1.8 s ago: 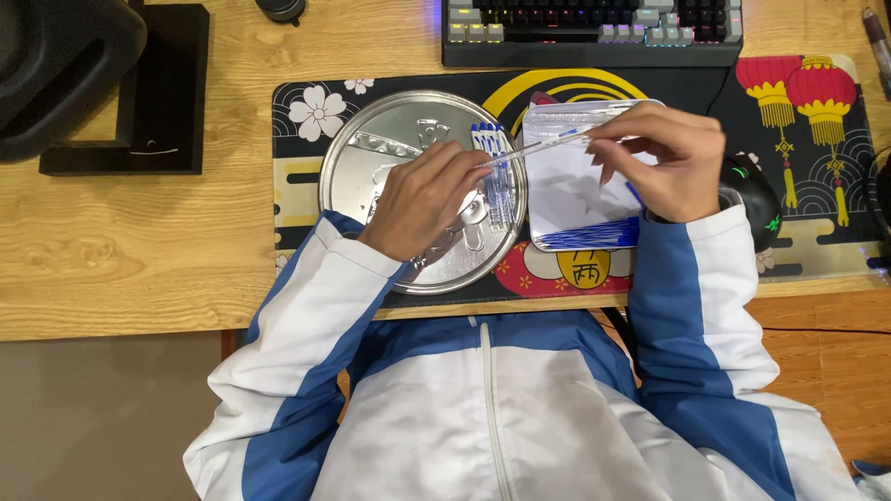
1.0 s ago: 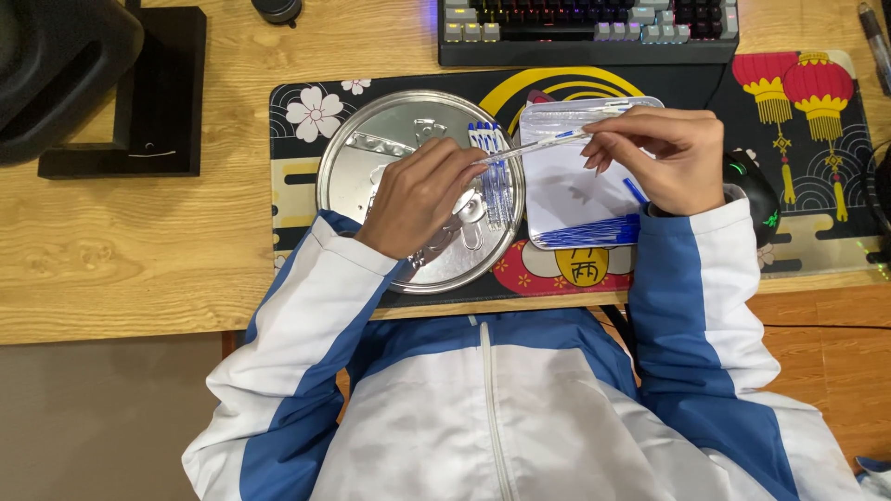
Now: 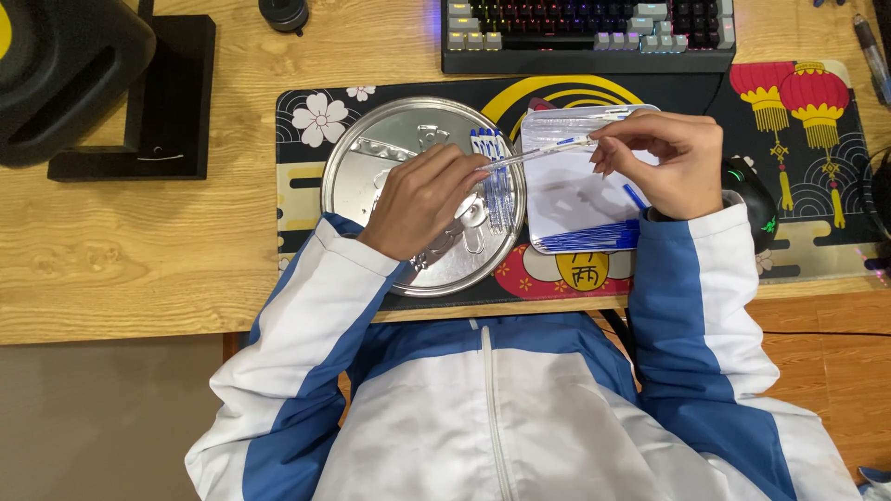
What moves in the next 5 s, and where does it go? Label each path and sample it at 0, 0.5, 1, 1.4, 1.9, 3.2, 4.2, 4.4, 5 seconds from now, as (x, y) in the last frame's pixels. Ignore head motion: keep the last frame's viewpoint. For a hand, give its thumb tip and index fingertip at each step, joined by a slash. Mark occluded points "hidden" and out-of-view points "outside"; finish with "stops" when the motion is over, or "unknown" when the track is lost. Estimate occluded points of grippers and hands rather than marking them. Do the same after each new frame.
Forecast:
clear pen barrel with white clip: (529, 156) (528, 160) (529, 163) (522, 145) (473, 147) (514, 150) (527, 184) stops
thin blue ink refill: hidden hidden hidden hidden (582, 241) (615, 185) (666, 130) (665, 129) (674, 136)
left hand: (482, 174)/(491, 164) (481, 173)/(489, 166) (476, 177)/(489, 168) (478, 174)/(492, 160) (478, 175)/(481, 163) (477, 181)/(490, 167) (486, 201)/(498, 192) stops
right hand: (600, 138)/(596, 137) (594, 145)/(592, 142) (584, 181)/(563, 135) (553, 248)/(542, 233) (555, 260)/(559, 250) (602, 159)/(610, 148) (617, 156)/(599, 162) (616, 157)/(599, 161) (625, 162)/(606, 165)

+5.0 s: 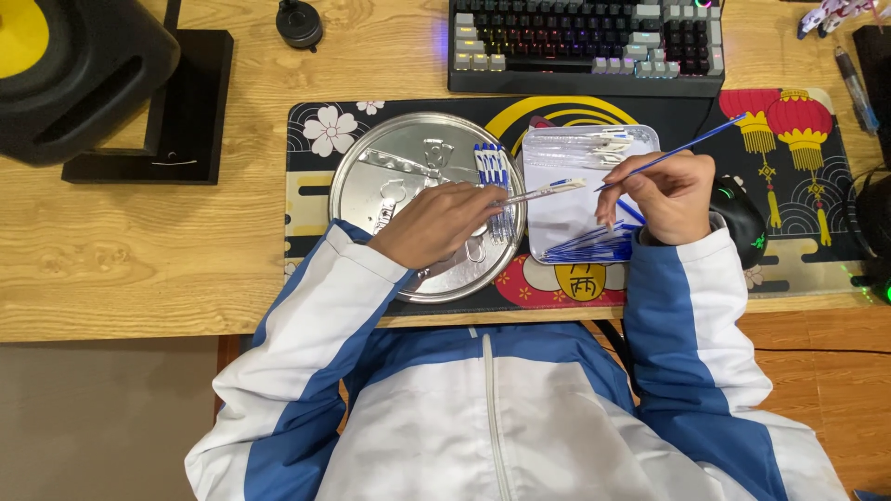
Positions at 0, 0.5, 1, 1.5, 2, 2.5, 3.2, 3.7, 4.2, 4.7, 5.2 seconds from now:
clear pen barrel with white clip: (526, 196) (528, 202) (529, 202) (528, 200) (526, 199) (530, 202) (525, 200) (508, 176) (514, 175) (512, 186) (530, 200)
thin blue ink refill: (670, 153) (642, 167) (649, 172) (543, 196) (520, 200) (524, 203) (520, 201) hidden hidden hidden hidden
blue pen push button: hidden hidden hidden hidden hidden (643, 232) (631, 172) (599, 146) (594, 154) (595, 179) (591, 204)
left hand: (491, 210)/(502, 202) (495, 217)/(504, 209) (495, 218)/(504, 209) (492, 217)/(506, 207) (496, 218)/(499, 207) (498, 218)/(503, 211) (497, 217)/(500, 208) (480, 195)/(483, 183) (477, 191)/(484, 182) (486, 197)/(505, 187) (485, 199)/(505, 189)
right hand: (624, 177)/(606, 179) (599, 189)/(587, 192) (598, 188)/(587, 189) (567, 207)/(557, 187) (610, 228)/(608, 203) (627, 230)/(615, 217) (630, 187)/(636, 167) (593, 147)/(593, 142) (590, 155)/(585, 152) (597, 186)/(586, 175) (609, 203)/(550, 199)

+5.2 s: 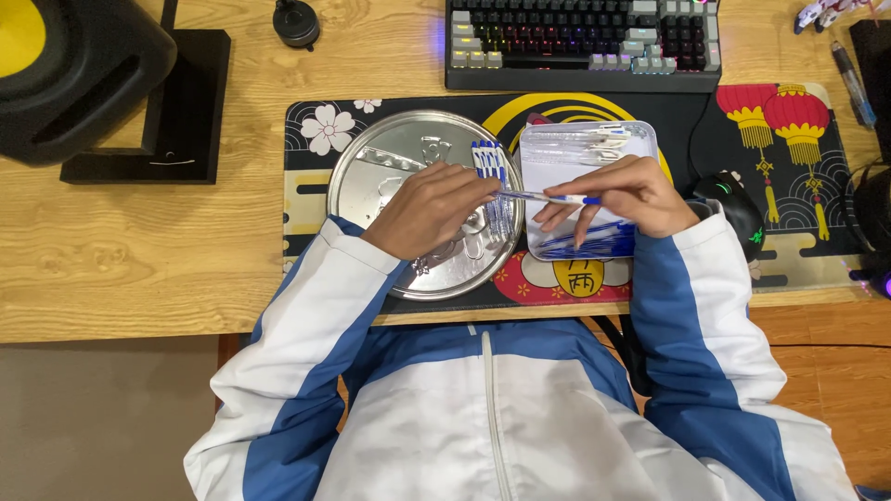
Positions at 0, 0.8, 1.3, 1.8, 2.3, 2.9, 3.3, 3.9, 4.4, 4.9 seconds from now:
clear pen barrel with white clip: (526, 196) (530, 191) (456, 139) (449, 162) (445, 171) (457, 180) (466, 182) (476, 185) stops
blue pen push button: (588, 200) (591, 186) (460, 103) (451, 133) (447, 135) (446, 138) (468, 143) stops
left hand: (482, 197)/(502, 186) (487, 200)/(505, 186) (458, 194)/(468, 136) (458, 211)/(457, 151) (450, 185)/(450, 149) (455, 186)/(453, 167) (463, 190)/(465, 165) (474, 204)/(477, 173) (476, 207)/(486, 177) (478, 213)/(496, 183)
right hand: (605, 198)/(546, 195) (541, 195)/(531, 188) (662, 91)/(669, 58) (653, 94)/(666, 57) (663, 96)/(666, 62) (658, 96)/(673, 54) (655, 99)/(669, 58) stops

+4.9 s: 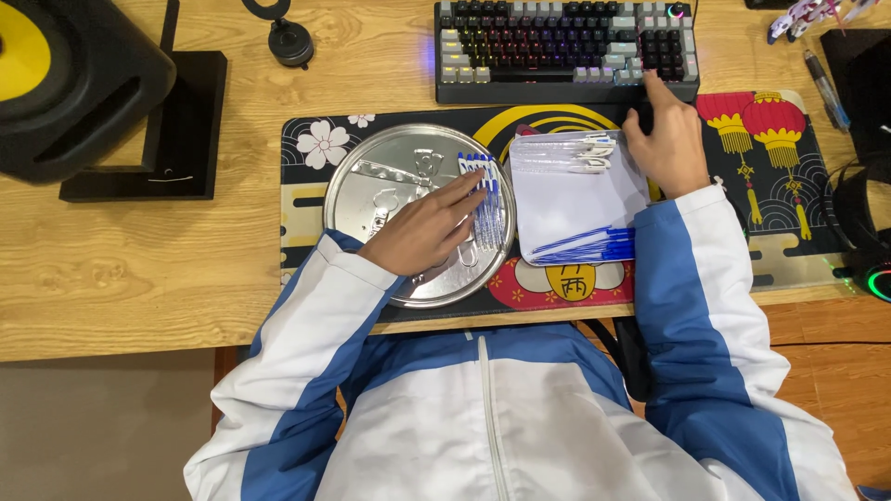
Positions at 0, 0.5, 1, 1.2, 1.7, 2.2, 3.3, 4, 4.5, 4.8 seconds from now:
clear pen barrel with white clip: hidden hidden hidden hidden hidden hidden hidden (635, 105) (630, 156) (631, 157)
left hand: (471, 222)/(487, 193) (464, 212)/(473, 178) (464, 216)/(471, 181) (467, 215)/(469, 181) (466, 213)/(468, 180) (469, 213)/(469, 176) (456, 206)/(474, 169) (436, 205)/(480, 159) (441, 209)/(479, 161) (452, 201)/(481, 152)
right hand: (633, 110)/(647, 68) (633, 114)/(646, 74) (633, 114)/(643, 75) (634, 115)/(643, 76) (635, 115)/(642, 77) (633, 115)/(641, 75) (579, 182)/(576, 165) (649, 129)/(635, 136) (611, 166)/(625, 151) (621, 162)/(622, 152)

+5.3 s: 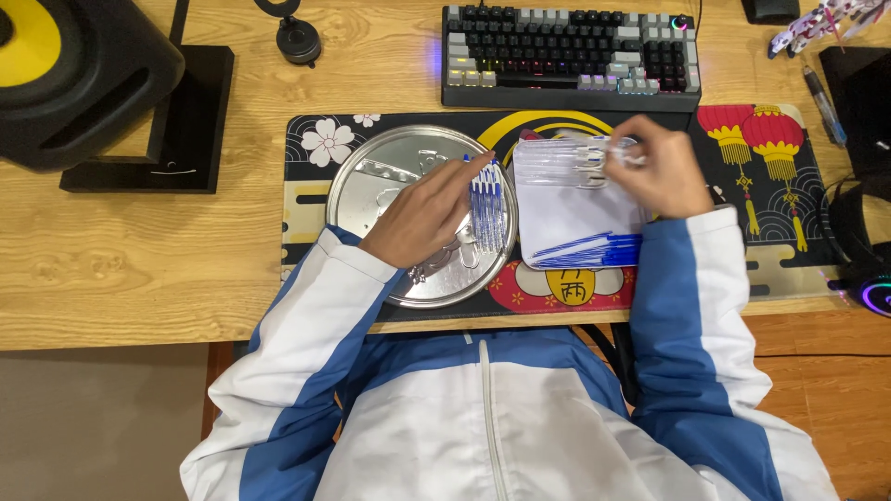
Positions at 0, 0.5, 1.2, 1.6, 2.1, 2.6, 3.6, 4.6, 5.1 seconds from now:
clear pen barrel with white clip: (624, 152) (511, 181) (495, 164) (493, 156) (499, 154) (505, 156) (506, 171) (487, 171) (487, 169)
left hand: (459, 197)/(491, 160) (474, 197)/(492, 176) (453, 178)/(471, 166) (454, 172)/(468, 162) (455, 172)/(471, 159) (451, 178)/(475, 162) (467, 188)/(487, 172) (466, 193)/(479, 178) (464, 186)/(480, 174)
right hand: (604, 167)/(609, 144) (512, 190)/(517, 173) (549, 159)/(534, 138) (568, 144)/(551, 142) (573, 138)/(554, 137) (573, 139)/(557, 133) (541, 179)/(528, 154) (544, 263)/(547, 249) (547, 258)/(550, 254)

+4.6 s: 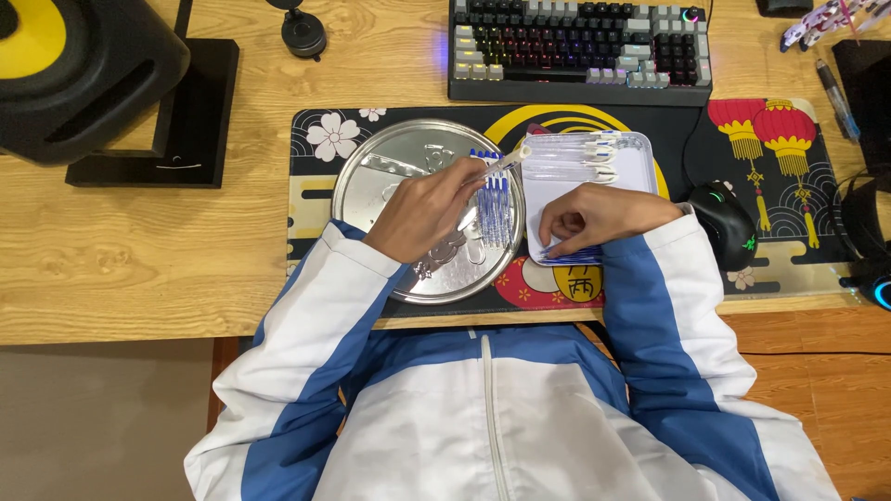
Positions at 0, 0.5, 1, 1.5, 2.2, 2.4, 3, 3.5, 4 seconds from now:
thin blue ink refill: hidden (574, 254) (599, 212) (603, 188) (643, 146) (635, 150) (579, 157) (499, 180) (496, 179)
right hand: (550, 260)/(554, 246) (554, 255)/(557, 251) (563, 189)/(556, 173) (588, 155)/(578, 142) (595, 152)/(575, 154) (593, 156)/(572, 157) (549, 210)/(545, 182) (652, 246)/(638, 229) (702, 237)/(690, 224)

